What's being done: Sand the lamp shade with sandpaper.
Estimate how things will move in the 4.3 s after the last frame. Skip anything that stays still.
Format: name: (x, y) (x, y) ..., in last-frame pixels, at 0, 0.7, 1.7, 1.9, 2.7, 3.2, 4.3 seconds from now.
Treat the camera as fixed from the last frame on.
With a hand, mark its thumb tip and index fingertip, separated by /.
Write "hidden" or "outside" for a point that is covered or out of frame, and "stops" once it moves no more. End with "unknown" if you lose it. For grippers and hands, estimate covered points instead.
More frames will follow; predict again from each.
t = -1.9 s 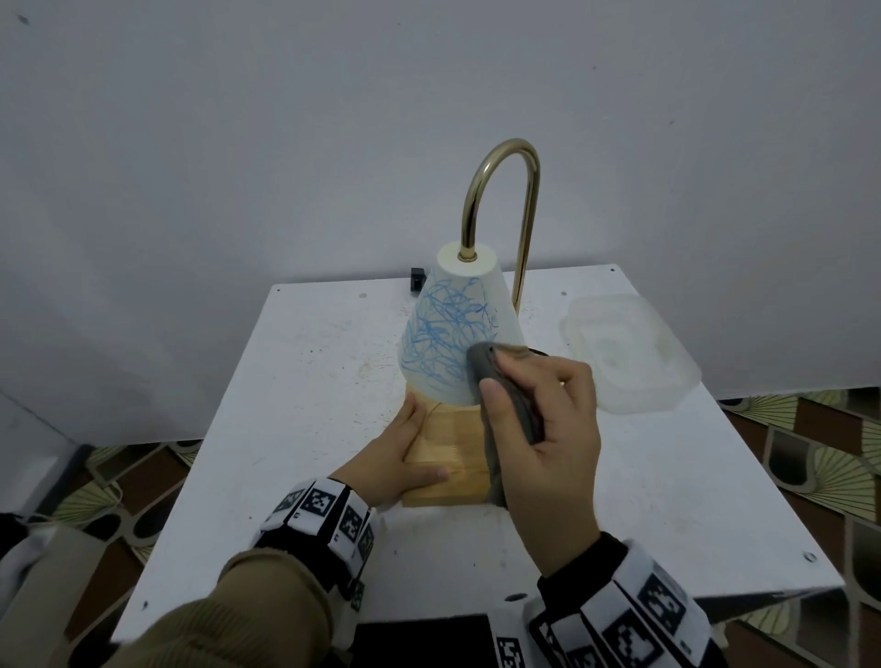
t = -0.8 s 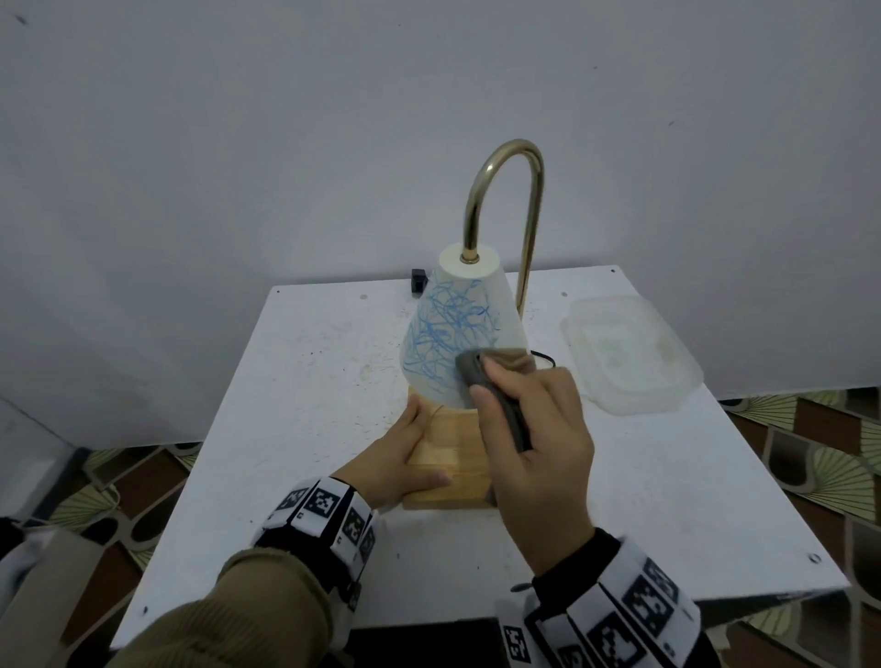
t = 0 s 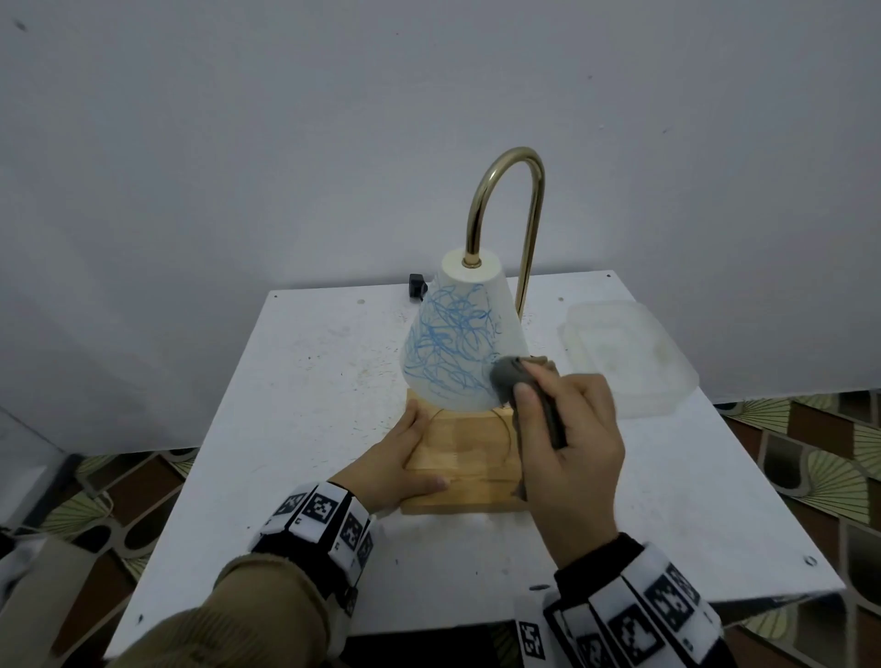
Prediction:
folded dark gray sandpaper: (533, 395) (515, 371) (501, 398) (524, 407) (478, 397) (505, 350) (507, 365)
right hand: (525, 388)/(526, 361) (510, 357)/(509, 331) (497, 391)/(492, 363) (521, 397)/(513, 375) (473, 392)/(472, 364) (505, 339)/(502, 320) (516, 342)/(521, 340)

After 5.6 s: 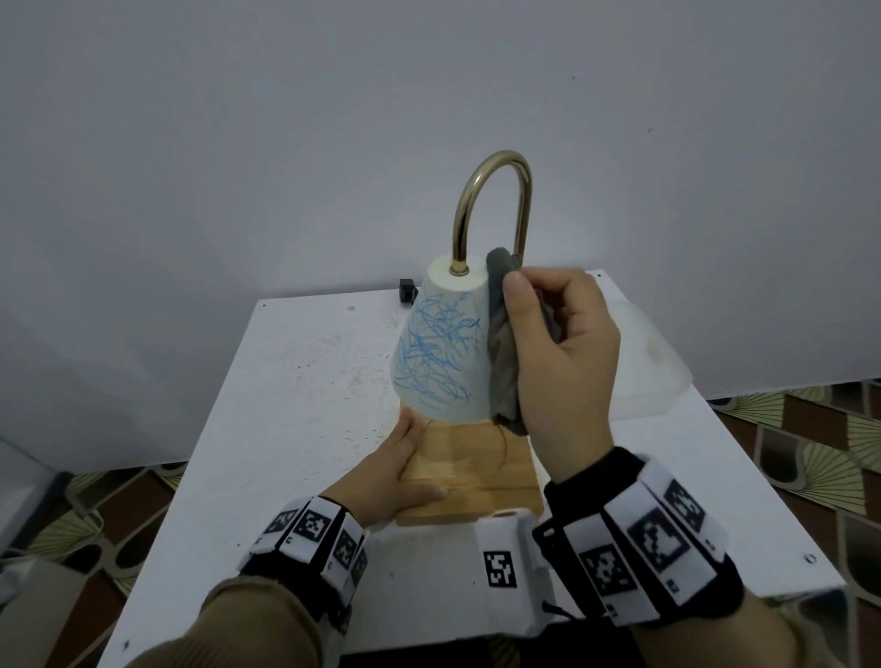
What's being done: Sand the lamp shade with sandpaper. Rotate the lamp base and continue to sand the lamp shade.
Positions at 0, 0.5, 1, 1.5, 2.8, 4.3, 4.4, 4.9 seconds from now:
table lamp with blue-scribbled white shade, brass neck and wooden base: (450, 347) (450, 347) (449, 353) (445, 365) (450, 347) (449, 330) stops
folded dark gray sandpaper: (504, 335) (526, 355) (593, 371) (614, 351) (619, 364) (611, 344) (621, 324) (524, 360)
left hand: (447, 489)/(424, 407) (448, 487)/(427, 402) (452, 486)/(441, 402) (453, 489)/(451, 414) (462, 522)/(410, 410) (426, 447)/(391, 403) (423, 441)/(391, 399) (420, 437)/(392, 399)
right hand: (516, 280)/(516, 282) (529, 305)/(528, 316) (575, 334)/(573, 333) (602, 347)/(597, 334) (508, 487)/(511, 410) (608, 333)/(603, 338) (618, 306)/(611, 309) (525, 340)/(529, 312)

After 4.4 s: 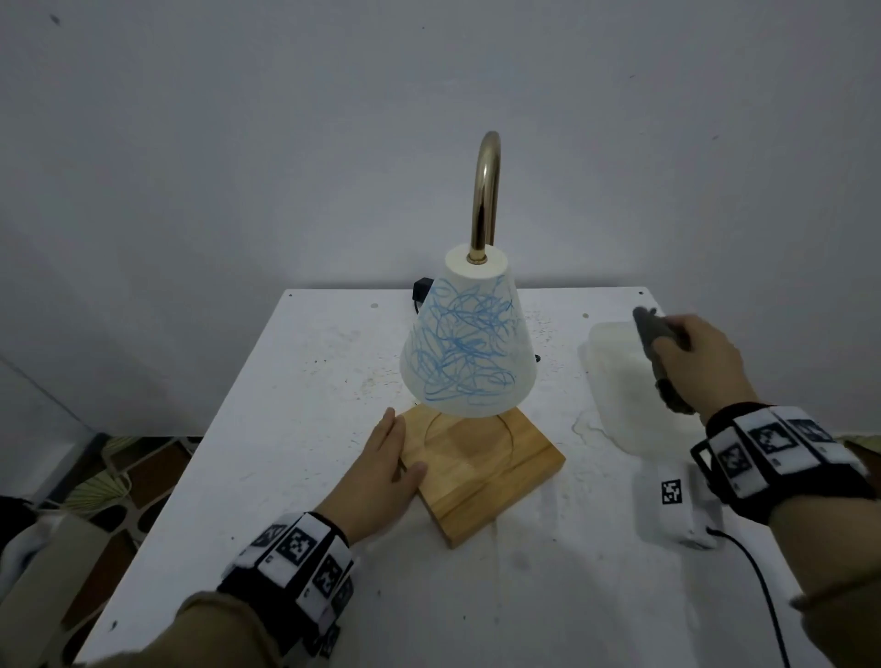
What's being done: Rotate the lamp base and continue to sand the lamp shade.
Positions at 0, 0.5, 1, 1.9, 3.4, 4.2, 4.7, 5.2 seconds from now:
folded dark gray sandpaper: (658, 354) (536, 393) (532, 385) (540, 403) (537, 405) (512, 348) (512, 332) (525, 310)
left hand: (428, 456)/(400, 406) (426, 450)/(402, 406) (451, 501)/(405, 419) (455, 499)/(407, 417) stops
right hand: (657, 332)/(648, 335) (543, 367)/(550, 336) (551, 342)/(546, 310) (549, 383)/(550, 359) (551, 390)/(555, 359) (529, 332)/(537, 297) (533, 308)/(537, 272) (548, 285)/(542, 256)

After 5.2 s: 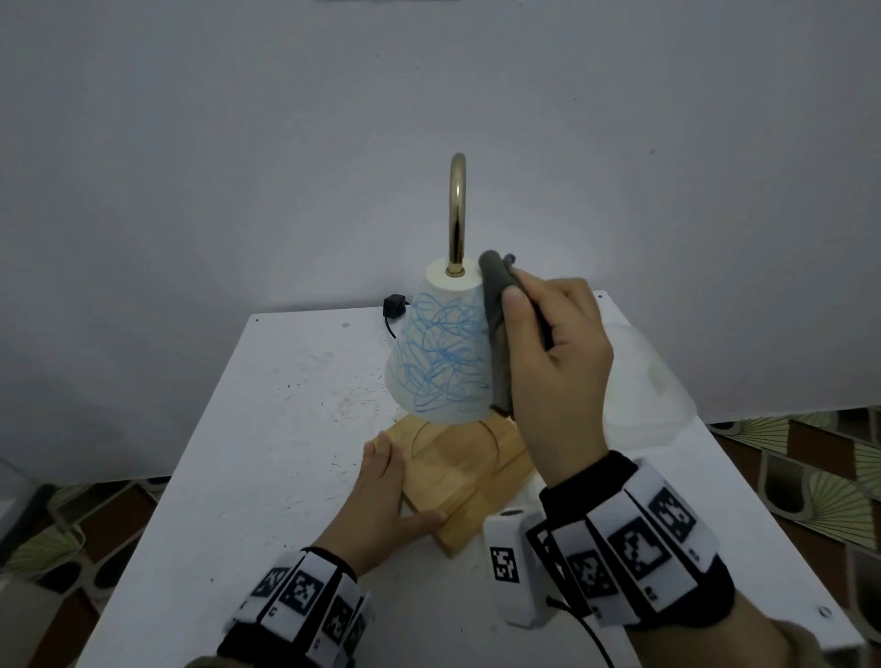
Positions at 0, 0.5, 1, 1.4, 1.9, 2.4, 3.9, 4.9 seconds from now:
folded dark gray sandpaper: (500, 321) (513, 350) (516, 366) (488, 354) (493, 342) (498, 327) (515, 365) (506, 358)
right hand: (518, 295)/(510, 269) (529, 328)/(519, 304) (524, 349)/(518, 325) (503, 339)/(502, 302) (511, 322)/(505, 290) (518, 304)/(508, 278) (529, 352)/(523, 328) (524, 352)/(516, 325)

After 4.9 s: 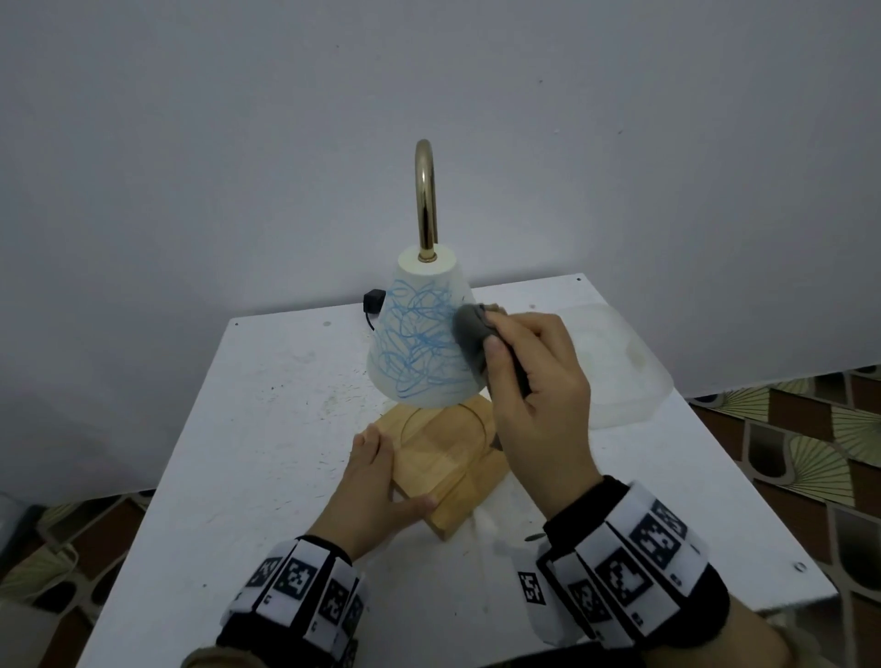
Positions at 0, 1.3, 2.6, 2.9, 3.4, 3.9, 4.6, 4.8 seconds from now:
folded dark gray sandpaper: (480, 344) (477, 310) (479, 323) (472, 346) (462, 341) (461, 318) (467, 377) (497, 360)
right hand: (497, 337)/(489, 311) (495, 297)/(481, 274) (498, 312)/(481, 292) (489, 342)/(473, 318) (470, 344)/(471, 308) (457, 318)/(460, 287) (468, 384)/(467, 361) (501, 345)/(502, 330)

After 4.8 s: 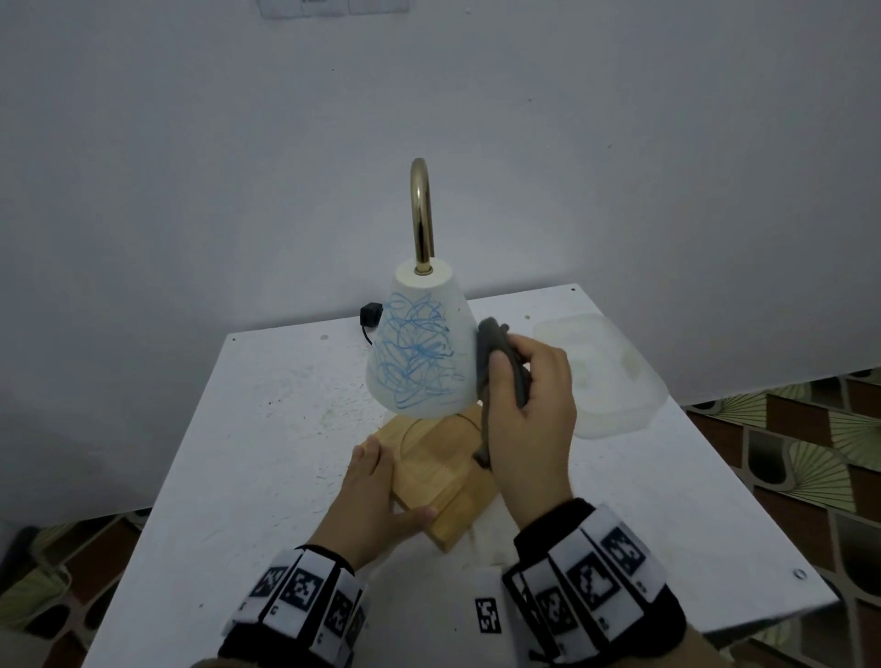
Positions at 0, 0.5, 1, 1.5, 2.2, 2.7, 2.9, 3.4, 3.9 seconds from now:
folded dark gray sandpaper: (491, 372) (477, 334) (478, 324) (461, 333) (476, 359) (470, 364) (485, 340) (493, 389) (500, 393)
right hand: (495, 357)/(496, 342) (481, 323)/(482, 302) (484, 317)/(481, 298) (475, 323)/(464, 303) (484, 348)/(473, 327) (481, 361)/(467, 334) (496, 335)/(483, 312) (494, 383)/(490, 354) (507, 383)/(503, 358)

